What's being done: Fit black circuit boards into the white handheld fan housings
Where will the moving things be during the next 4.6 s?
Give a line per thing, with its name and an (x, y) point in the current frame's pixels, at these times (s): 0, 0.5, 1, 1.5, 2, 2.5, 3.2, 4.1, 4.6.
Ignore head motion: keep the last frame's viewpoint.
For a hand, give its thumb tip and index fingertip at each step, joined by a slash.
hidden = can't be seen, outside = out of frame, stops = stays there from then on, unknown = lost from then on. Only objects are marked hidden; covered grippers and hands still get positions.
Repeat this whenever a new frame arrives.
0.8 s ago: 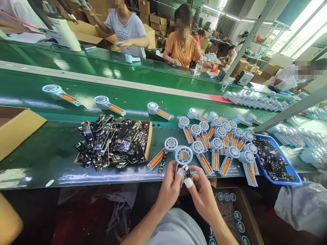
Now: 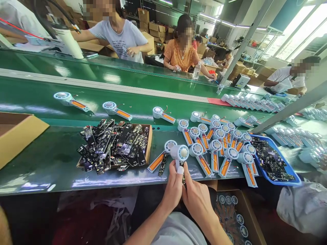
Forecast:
white handheld fan housing: (180, 158) (188, 156) (188, 154) (186, 149) (182, 139) (190, 99) (201, 101) stops
white handheld fan housing: (165, 153) (166, 152) (169, 150) (172, 149) (171, 142) (183, 97) (193, 97) stops
white handheld fan housing: (163, 114) (163, 114) (163, 114) (163, 114) (163, 114) (163, 114) (180, 112) (149, 102) (178, 145)
white handheld fan housing: (115, 110) (115, 110) (115, 110) (115, 110) (115, 110) (115, 110) (115, 110) (121, 92) (163, 153)
black circuit board: (163, 165) (167, 163) (171, 161) (175, 159) (171, 149) hidden hidden hidden hidden
left hand: (178, 166)/(178, 159) (176, 164)/(177, 160) (162, 162)/(166, 151) (167, 160)/(171, 150) (164, 156)/(170, 147) (167, 162)/(171, 154) (165, 160)/(170, 153) (165, 159)/(171, 154) (128, 127)/(128, 131)
right hand: (186, 185)/(183, 161) (188, 176)/(191, 159) (193, 170)/(187, 156) (187, 167)/(179, 155) (174, 157)/(174, 153) (189, 114)/(190, 112) (185, 117)/(185, 115) (143, 111)/(147, 108) (170, 160)/(173, 157)

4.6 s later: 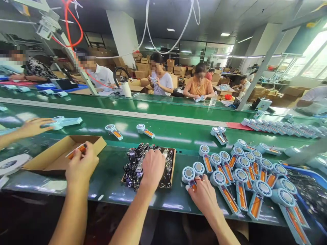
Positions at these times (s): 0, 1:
white handheld fan housing: (199, 171) (207, 177)
left hand: (163, 153)/(161, 156) (183, 198)/(181, 201)

